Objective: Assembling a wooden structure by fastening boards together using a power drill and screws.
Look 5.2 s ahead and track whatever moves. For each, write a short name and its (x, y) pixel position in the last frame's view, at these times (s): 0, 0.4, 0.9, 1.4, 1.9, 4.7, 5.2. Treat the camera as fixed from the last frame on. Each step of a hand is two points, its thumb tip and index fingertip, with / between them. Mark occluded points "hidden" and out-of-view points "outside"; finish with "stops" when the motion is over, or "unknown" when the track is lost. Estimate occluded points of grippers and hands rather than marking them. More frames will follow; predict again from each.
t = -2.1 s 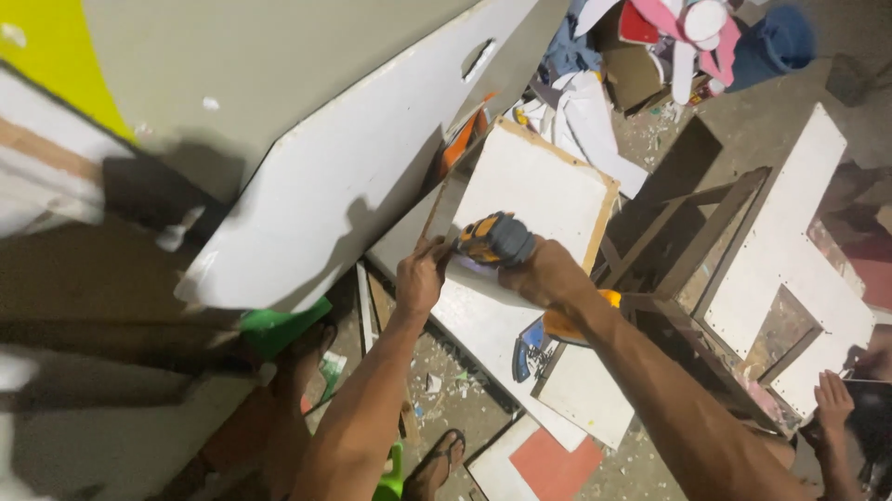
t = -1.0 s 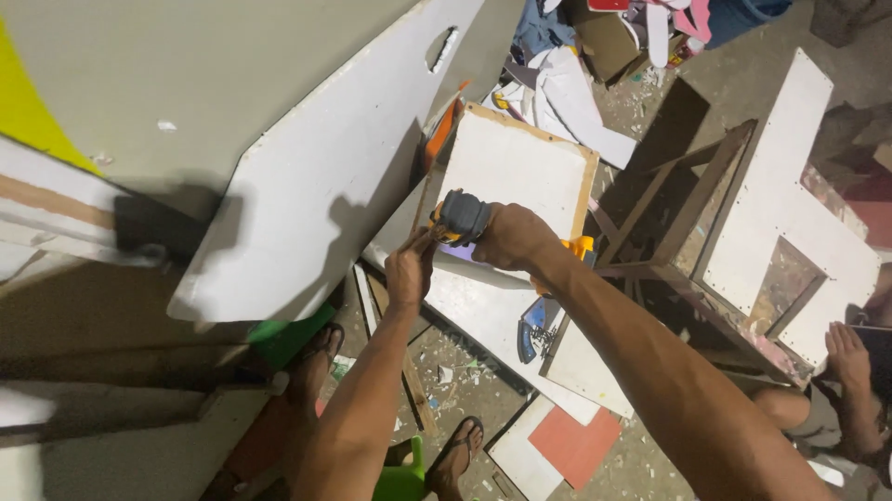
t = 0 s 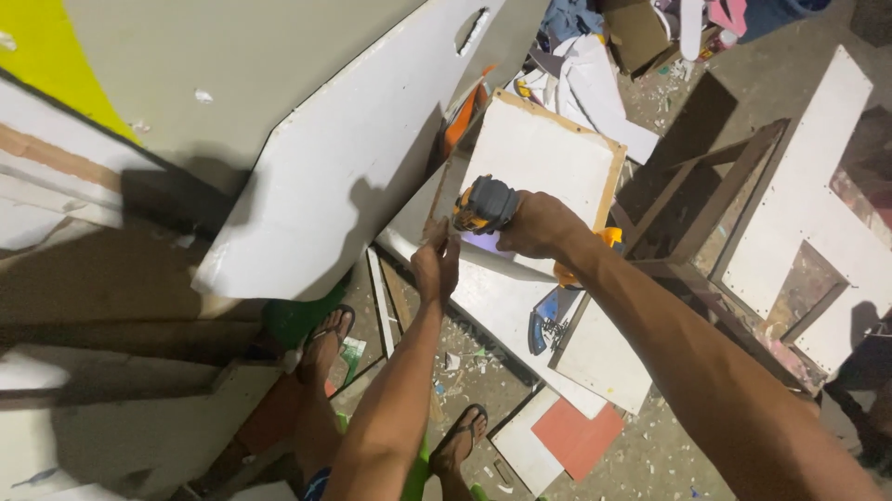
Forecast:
yellow and black cordless drill: (510, 217) (506, 215) (509, 214) (503, 213) (519, 226) hidden (553, 465)
white-panelled wooden box: (537, 181) (535, 182) (535, 180) (539, 184) (534, 183) (564, 207) (560, 204)
left hand: (459, 238)/(448, 222) (455, 241)/(447, 221) (458, 239)/(447, 219) (458, 238)/(448, 219) (457, 232)/(448, 219) (591, 276)/(589, 274) (593, 276)/(588, 279)

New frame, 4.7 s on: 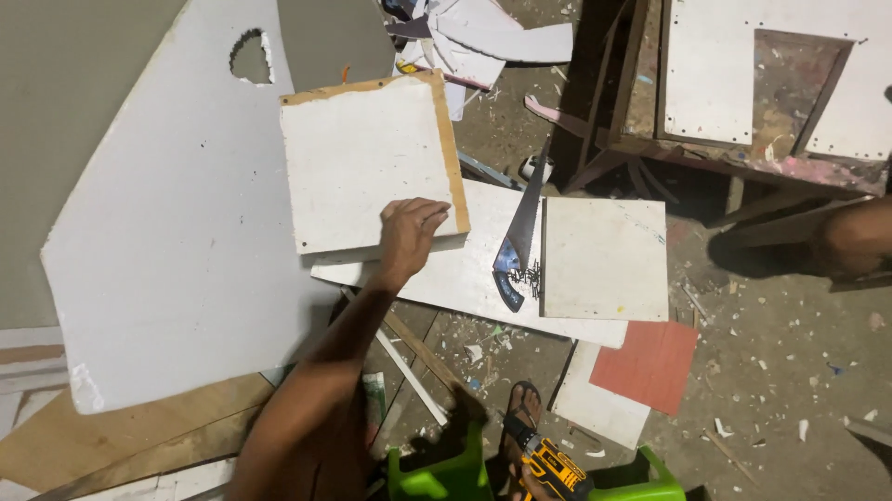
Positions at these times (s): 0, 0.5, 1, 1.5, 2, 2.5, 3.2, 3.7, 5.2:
yellow and black cordless drill: hidden (524, 427) (527, 452) (536, 465) (530, 460) (527, 462) (498, 362) (483, 319) (543, 418)
white-panelled wooden box: (371, 164) (368, 164) (377, 166) (390, 172) (375, 166) (373, 165) (366, 163) stops
left hand: (445, 215)/(451, 213) (452, 214)/(457, 218) (478, 242)/(477, 217) (467, 206)/(470, 193) (423, 256)/(436, 250) (463, 241)/(467, 237) (274, 195)/(271, 194) (281, 210)/(285, 208) (450, 214)/(452, 215)

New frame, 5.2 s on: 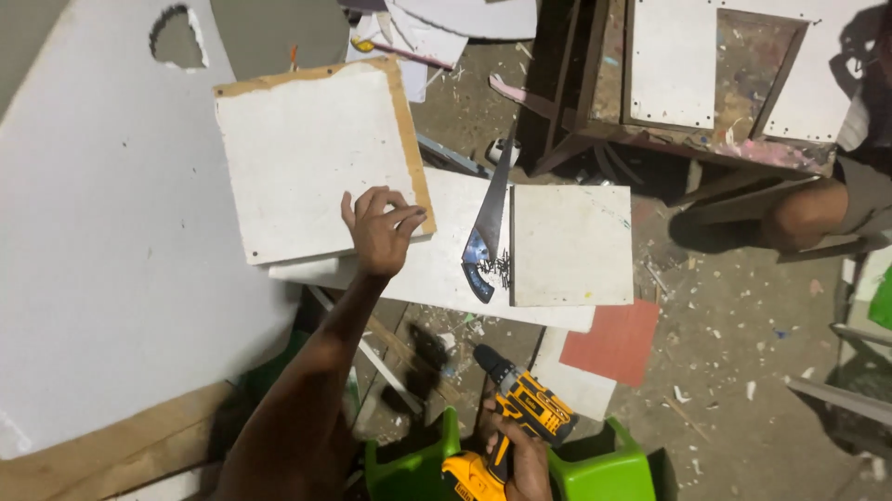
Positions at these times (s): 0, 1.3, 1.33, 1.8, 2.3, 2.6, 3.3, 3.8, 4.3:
yellow and black cordless drill: (523, 413) (482, 235) (483, 235) (483, 244) (484, 216) (477, 219) (465, 220) (474, 220) (464, 240)
small black screw: (420, 213) (427, 219) (427, 219) (426, 218) (424, 217) (418, 213) (388, 225) stops
left hand: (421, 213)/(422, 212) (415, 226)/(422, 227) (414, 226)/(421, 227) (431, 220)/(423, 225) (421, 224)/(426, 222) (415, 210)/(419, 212) (390, 226)/(388, 227) stops
right hand: (495, 415)/(490, 405) (455, 264)/(466, 265) (455, 264)/(466, 264) (476, 274)/(487, 263) (468, 253)/(477, 244) (460, 254)/(464, 244) (448, 257)/(458, 245) (449, 254)/(460, 247) (438, 275)/(447, 271)

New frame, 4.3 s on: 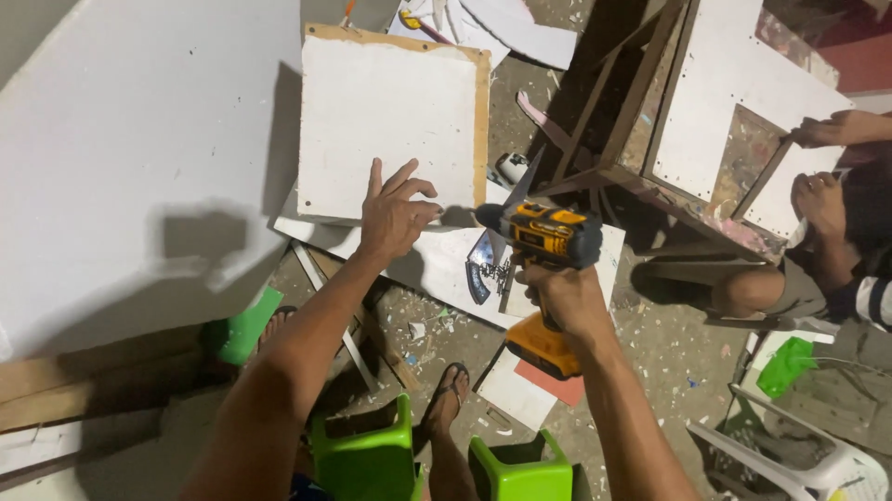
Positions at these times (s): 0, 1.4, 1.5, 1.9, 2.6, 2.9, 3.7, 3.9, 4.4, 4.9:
yellow and black cordless drill: (551, 250) (510, 222) (508, 223) (502, 206) (490, 202) (485, 199) (481, 199) (477, 199) stops
left hand: (438, 213)/(436, 216) (424, 219)/(426, 219) (426, 220)/(430, 212) (431, 214)/(436, 206) (432, 215)/(438, 202) (433, 216)/(437, 205) (424, 214)/(437, 204) (422, 213)/(437, 195) (423, 216)/(437, 183) (428, 212)/(439, 172)
right hand: (519, 276)/(523, 274) (493, 249)/(502, 237) (497, 252)/(503, 239) (489, 243)/(502, 224) (480, 234)/(497, 221) (482, 232)/(497, 222) (473, 237)/(497, 215) (470, 236)/(492, 213) (467, 236)/(486, 212) (469, 233)/(498, 211)

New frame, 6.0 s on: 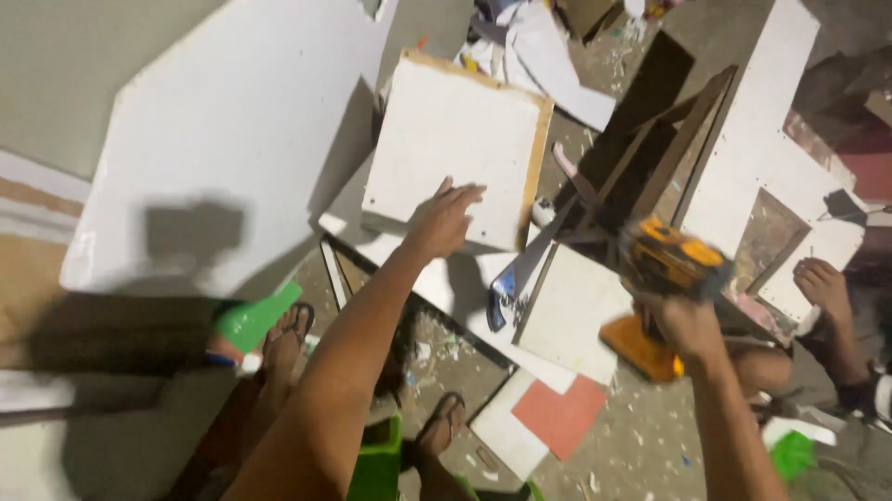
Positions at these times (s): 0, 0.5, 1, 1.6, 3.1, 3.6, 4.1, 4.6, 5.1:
yellow and black cordless drill: (669, 276) (606, 341) (585, 334) stops
white-panelled wooden box: (457, 153) (457, 157) (463, 169) (433, 226) (460, 207) (460, 214) (449, 209) (441, 220) (445, 219)
left hand: (465, 220)/(482, 192) (414, 182)/(354, 162) (407, 186)/(384, 209) (353, 267)/(353, 275) (391, 176)/(404, 194) (394, 203)/(387, 176) (353, 235)/(373, 206) (352, 237)/(372, 205) (357, 237)/(371, 217)
right hand: (610, 276)/(615, 250) (598, 354)/(623, 332) (578, 343)/(609, 327) (529, 277)/(522, 295) (445, 293)/(445, 292) (477, 310)/(503, 292) (482, 292)/(480, 286) (464, 301)/(481, 288) (468, 306)/(484, 289)

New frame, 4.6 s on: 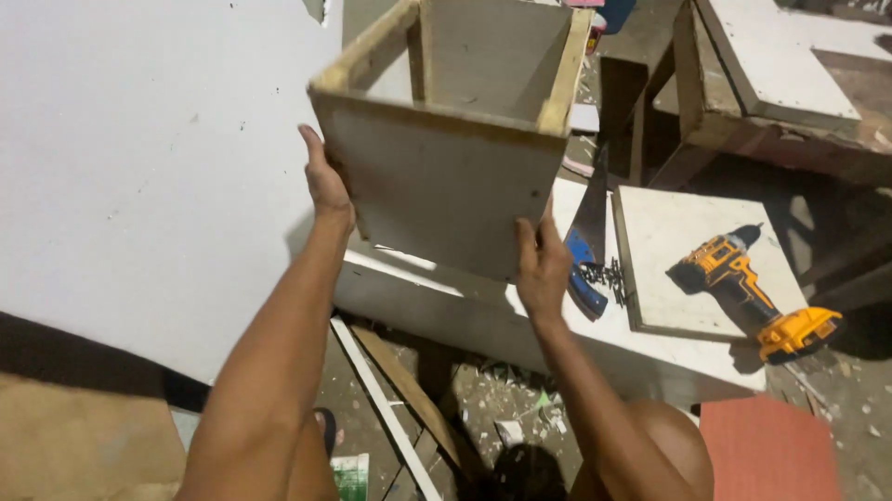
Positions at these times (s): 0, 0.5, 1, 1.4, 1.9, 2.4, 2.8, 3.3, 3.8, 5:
white-panelled wooden box: (449, 139) (463, 163) (471, 166) (474, 158) (482, 153) (484, 138) (456, 135) (415, 161) (431, 154) (445, 144)
left hand: (311, 116)/(343, 115) (335, 168)/(359, 177) (325, 211)/(348, 220) (347, 209)/(358, 228) (346, 181)/(369, 200) (364, 174)/(368, 192) (356, 163)/(350, 174) (318, 181)/(298, 189) (334, 164)/(326, 150) (340, 133)/(332, 135)
right hand: (526, 217)/(543, 188) (538, 250)/(549, 221) (521, 295)/(522, 279) (517, 295)/(524, 284) (532, 265)/(549, 235) (544, 250)/(564, 220) (517, 270)/(530, 242) (428, 335)/(414, 285) (588, 134)/(536, 121) (526, 230)/(550, 202)

